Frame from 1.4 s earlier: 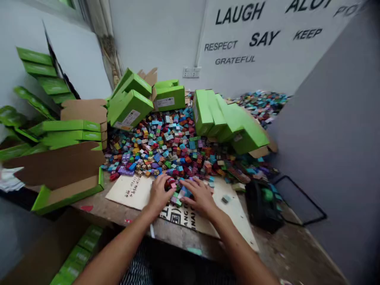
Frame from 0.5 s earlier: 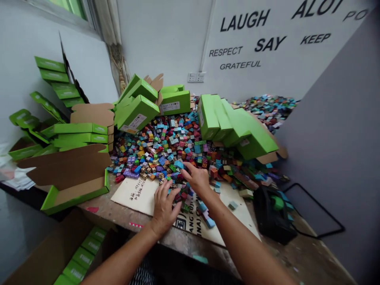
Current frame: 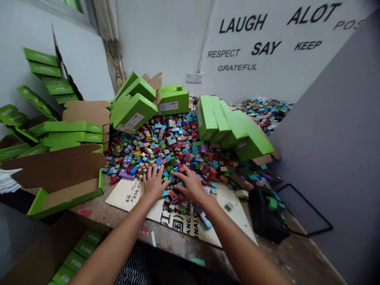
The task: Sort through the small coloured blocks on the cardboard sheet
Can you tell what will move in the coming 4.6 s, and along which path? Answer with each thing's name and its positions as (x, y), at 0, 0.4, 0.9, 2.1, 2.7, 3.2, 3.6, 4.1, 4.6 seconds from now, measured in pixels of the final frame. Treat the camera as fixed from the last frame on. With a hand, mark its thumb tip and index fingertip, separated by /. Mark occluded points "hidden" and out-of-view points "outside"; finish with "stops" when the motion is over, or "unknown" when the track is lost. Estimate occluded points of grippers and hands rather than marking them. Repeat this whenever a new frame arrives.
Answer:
bunch of small coloured blocks: (173, 188) (188, 203) (180, 203) (189, 201) (190, 201) (184, 198) stops
left hand: (168, 179)/(161, 165) (181, 217)/(181, 194) (174, 212)/(179, 191) (175, 205)/(179, 188) (175, 204)/(180, 189) (135, 185)/(131, 174) (126, 187)/(121, 179) unknown
right hand: (176, 185)/(173, 176) (198, 221)/(200, 199) (179, 219)/(181, 192) (197, 221)/(203, 197) (203, 230)/(217, 202) (211, 240)/(222, 211) (209, 241)/(218, 212) (209, 241)/(219, 212) (212, 238)/(218, 213)

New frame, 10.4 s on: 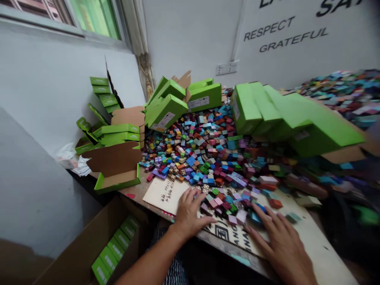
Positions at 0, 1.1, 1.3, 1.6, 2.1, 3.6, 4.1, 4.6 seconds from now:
bunch of small coloured blocks: (227, 206) (224, 199) (222, 195) (221, 199) (221, 203) (222, 204) stops
left hand: (213, 220)/(206, 196) (216, 214)/(219, 195) (213, 210)/(218, 196) (214, 205)/(213, 193) (207, 206)/(213, 202) (214, 211)/(210, 192) (214, 210)/(210, 192) (212, 209)/(210, 191)
right hand: (250, 226)/(253, 207) (233, 208)/(231, 193) (230, 206)/(223, 194) (233, 209)/(229, 195) (238, 216)/(225, 202) (236, 211)/(233, 198) (239, 210)/(233, 202) (241, 210)/(237, 196)

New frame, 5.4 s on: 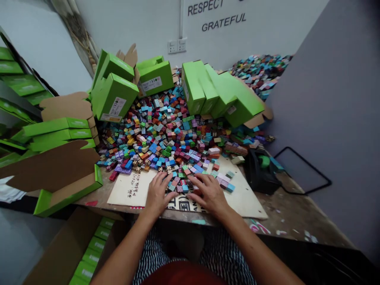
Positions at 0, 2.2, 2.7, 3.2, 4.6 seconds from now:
bunch of small coloured blocks: (181, 181) hidden (188, 186) (184, 184) (184, 184)

